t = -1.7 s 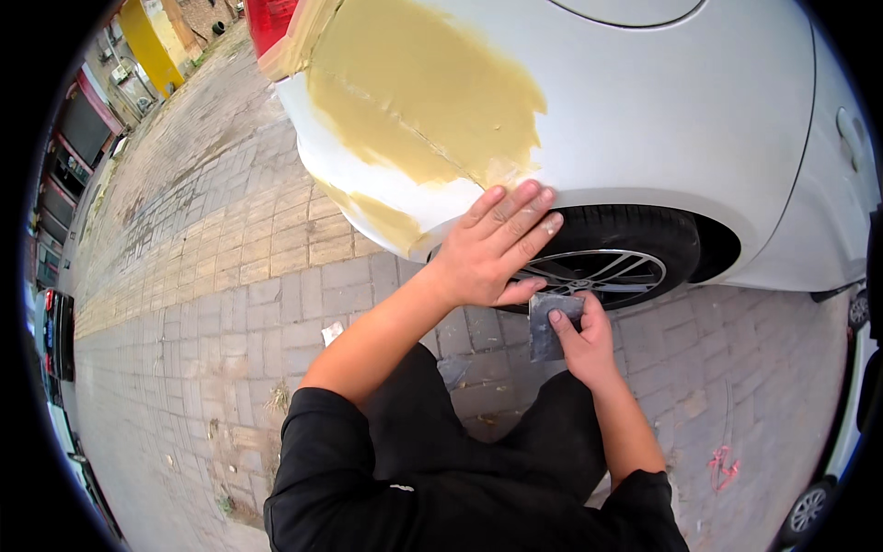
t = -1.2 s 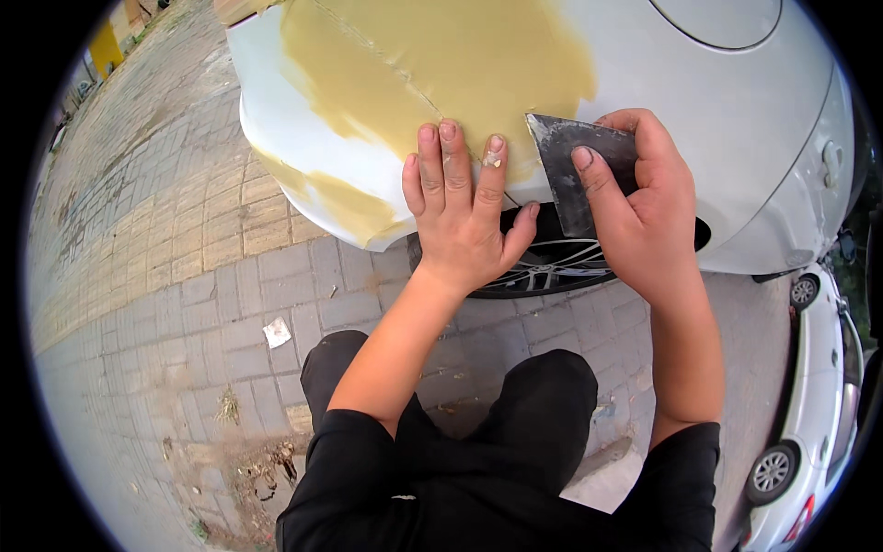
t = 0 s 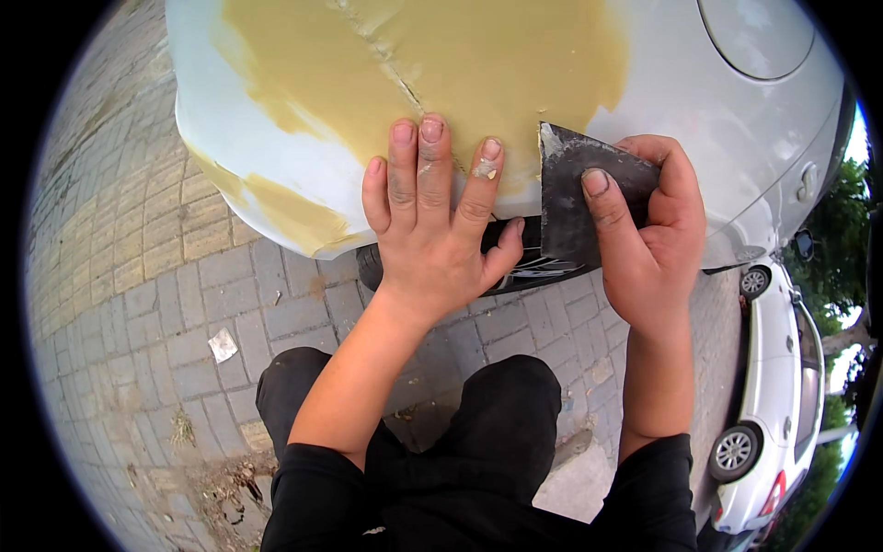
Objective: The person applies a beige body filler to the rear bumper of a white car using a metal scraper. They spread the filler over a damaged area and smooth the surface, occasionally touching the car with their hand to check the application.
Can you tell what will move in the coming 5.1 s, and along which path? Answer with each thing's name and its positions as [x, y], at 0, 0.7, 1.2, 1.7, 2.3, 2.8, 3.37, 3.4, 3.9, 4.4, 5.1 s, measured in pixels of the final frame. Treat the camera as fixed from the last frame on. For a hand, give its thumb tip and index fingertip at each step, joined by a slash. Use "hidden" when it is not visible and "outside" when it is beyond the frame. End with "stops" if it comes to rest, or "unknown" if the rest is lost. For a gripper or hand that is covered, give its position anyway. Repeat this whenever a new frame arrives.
dark metal scraper: [586, 193] [602, 177] [620, 169] [564, 310] [475, 365] [467, 371] [534, 226] [533, 226] [579, 217] [605, 118] [541, 88]
left hand: [513, 220]/[490, 136] [516, 226]/[495, 139] [521, 226]/[499, 141] [510, 190]/[518, 107] [519, 265]/[559, 221] [538, 285]/[583, 239] [458, 230]/[457, 152] [453, 233]/[456, 155] [460, 248]/[463, 169] [459, 253]/[462, 174] [460, 246]/[472, 179]
right hand: [594, 170]/[611, 155] [608, 160]/[627, 150] [625, 158]/[636, 138] [562, 301]/[577, 288] [472, 357]/[478, 346] [465, 361]/[472, 345] [553, 209]/[569, 189] [552, 209]/[568, 189] [594, 204]/[614, 192] [643, 136]/[633, 100] [625, 118]/[601, 86]

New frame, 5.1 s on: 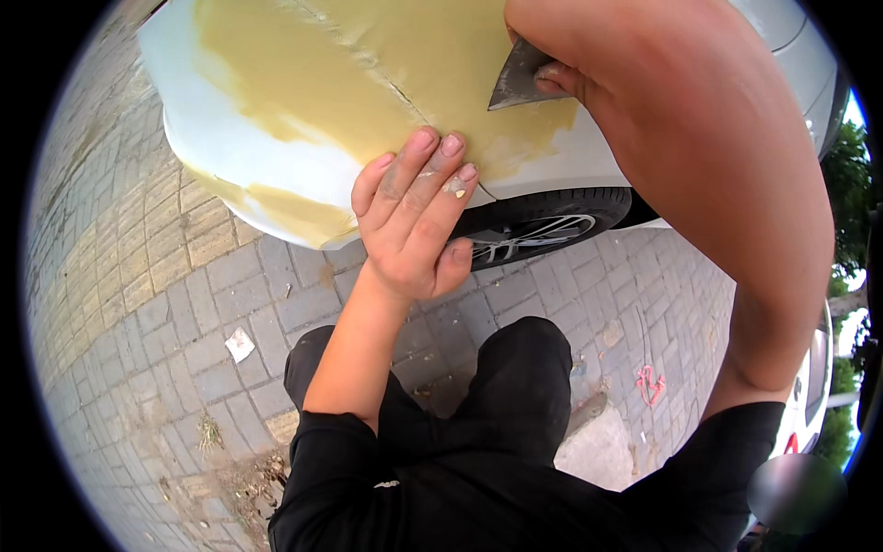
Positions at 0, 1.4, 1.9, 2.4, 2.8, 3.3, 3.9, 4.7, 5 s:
dark metal scraper: [527, 79] [581, 260] [580, 85] [593, 108] [519, 186] [537, 121] [502, 117] [468, 116] [475, 157]
left hand: [462, 231]/[468, 165] [392, 212]/[414, 171] [385, 189]/[404, 162] [386, 186]/[401, 158] [391, 188]/[406, 167] [386, 184]/[404, 160] [382, 180]/[401, 154] [369, 181]/[387, 152] [365, 179]/[379, 151]
right hand: [613, 102]/[587, 74] [596, 271]/[602, 260] [612, 91]/[622, 72] [614, 111]/[630, 96] [565, 188]/[559, 184] [576, 125]/[589, 128] [545, 112]/[562, 98] [525, 107]/[527, 98] [525, 149]/[514, 143]

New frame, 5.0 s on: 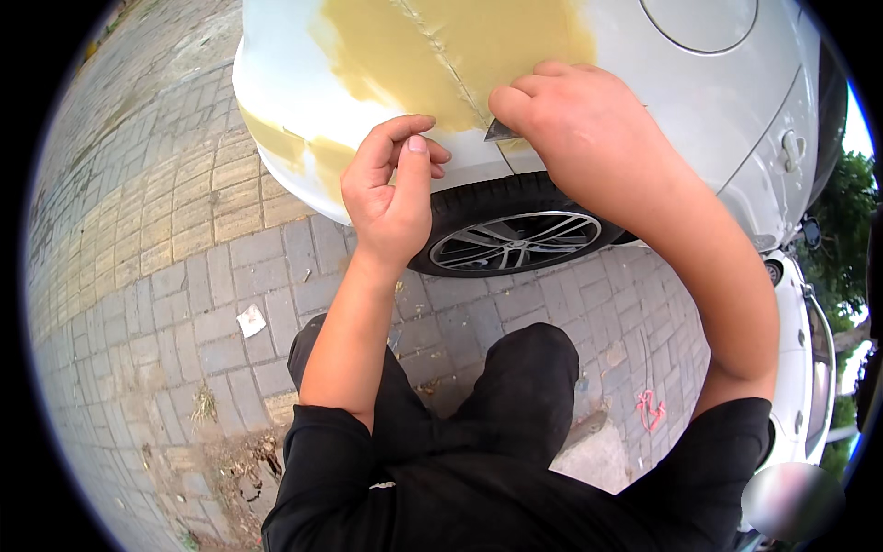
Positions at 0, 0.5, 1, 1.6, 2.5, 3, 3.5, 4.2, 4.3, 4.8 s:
dark metal scraper: [501, 130] [512, 118] [531, 109] [504, 254] [476, 370] [480, 361] [482, 352] [513, 315] [528, 281] [504, 186]
left hand: [417, 139]/[428, 123] [410, 133]/[423, 117] [407, 132]/[420, 113] [412, 144]/[420, 124] [525, 284]/[555, 255] [587, 256]/[630, 198] [587, 229]/[624, 169] [470, 277]/[474, 248] [494, 265]/[492, 207] [520, 205]/[494, 157]
right hand: [538, 127]/[530, 121] [551, 124]/[546, 118] [579, 114]/[568, 107] [582, 230]/[570, 219] [472, 366]/[468, 353] [470, 350]/[469, 335] [470, 341]/[468, 329] [519, 305]/[509, 289] [538, 277]/[529, 255] [507, 231]/[514, 183]

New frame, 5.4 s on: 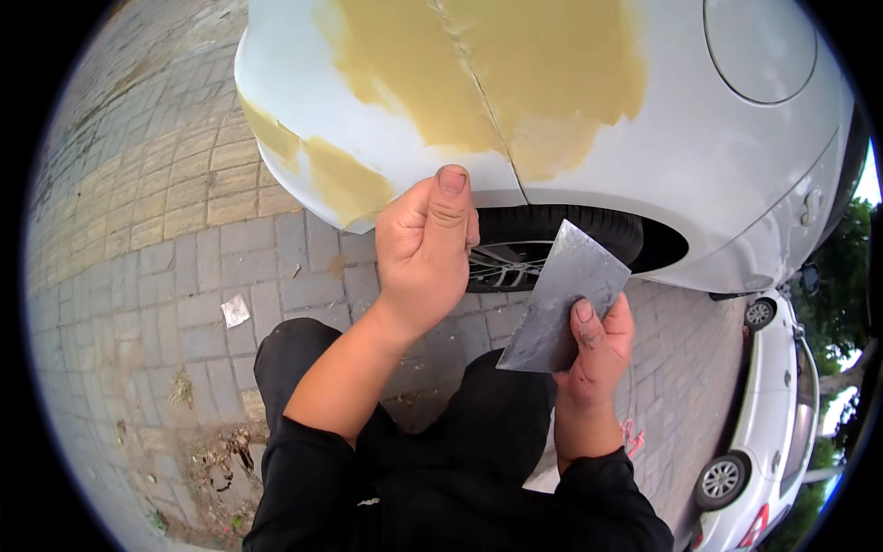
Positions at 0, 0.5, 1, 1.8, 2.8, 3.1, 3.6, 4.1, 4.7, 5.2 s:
dark metal scraper: [566, 301] [582, 278] [503, 235] [511, 201] [521, 188] [495, 170] [500, 200] [519, 314] [462, 183] [377, 66]
left hand: [450, 181]/[470, 240] [580, 295]/[543, 225] [491, 213]/[493, 214] [525, 209]/[506, 180] [527, 212]/[515, 193] [510, 174]/[493, 204] [506, 185]/[493, 213] [520, 310]/[504, 310] [441, 116]/[449, 110] outside
right hand: [579, 310]/[578, 272] [565, 298]/[581, 263] [544, 260]/[537, 236] [541, 227]/[504, 209] [541, 242]/[513, 232] [496, 249]/[498, 214] [525, 226]/[501, 213] [530, 318]/[507, 317] [489, 233]/[481, 198] [428, 85]/[368, 93]

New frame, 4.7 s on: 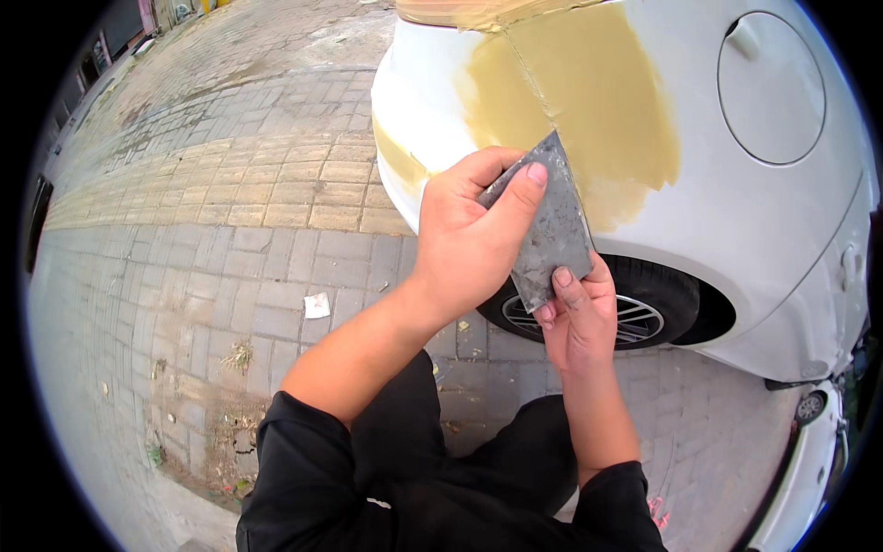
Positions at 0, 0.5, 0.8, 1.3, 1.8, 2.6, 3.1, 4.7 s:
dark metal scraper: [546, 224] [497, 130] [497, 130] [485, 121] [529, 30] [553, 29] [527, 8] [431, 89]
left hand: [537, 172]/[543, 169] [492, 59]/[489, 75] [491, 61]/[488, 81] [483, 49]/[479, 71] [522, 47]/[528, 28] [525, 33]/[553, 13] [515, 12]/outside [440, 95]/[448, 67]
right hand: [561, 266]/[559, 240] [530, 149]/[490, 148] [526, 152]/[489, 145] [511, 146]/[463, 153] [457, 208]/[459, 190] [583, 208]/[588, 195] [572, 209]/[584, 191] [566, 97]/[600, 23]

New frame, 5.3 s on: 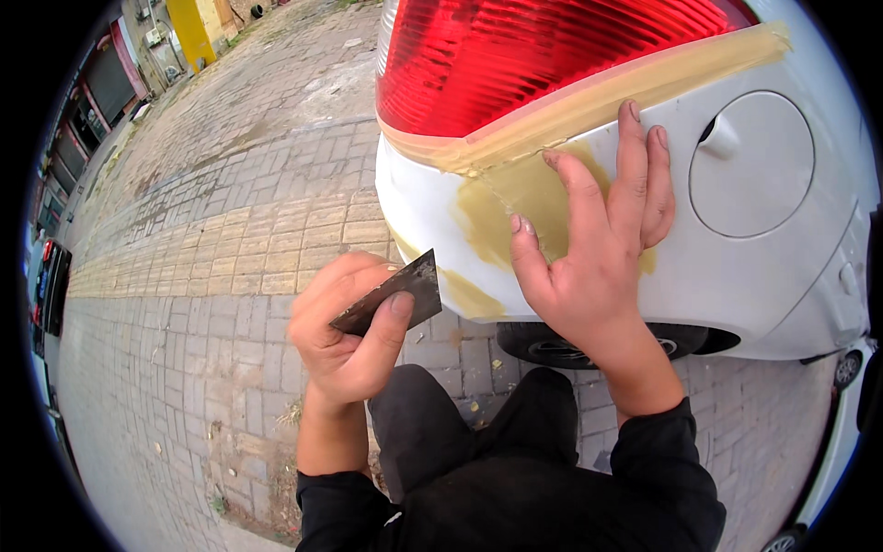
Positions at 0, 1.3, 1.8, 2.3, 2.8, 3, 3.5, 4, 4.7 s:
dark metal scraper: [395, 294] [478, 153] [477, 149] [479, 147] [497, 213] [481, 186] [490, 178] [480, 183] [516, 215]
left hand: [401, 296]/[398, 276] [468, 163]/[484, 144] [471, 157]/[480, 141] [479, 155]/[478, 139] [508, 225]/[507, 212] [493, 192]/[489, 183] [497, 182]/[497, 176] [493, 191]/[490, 183] [517, 208]/[521, 196]
right hand: [533, 220]/[559, 164] [599, 330]/[602, 323] [599, 330]/[600, 320] [595, 329]/[597, 321] [598, 333]/[598, 322] [598, 335]/[599, 324] [592, 338]/[593, 329] [589, 338]/[590, 331] [585, 339]/[585, 331]

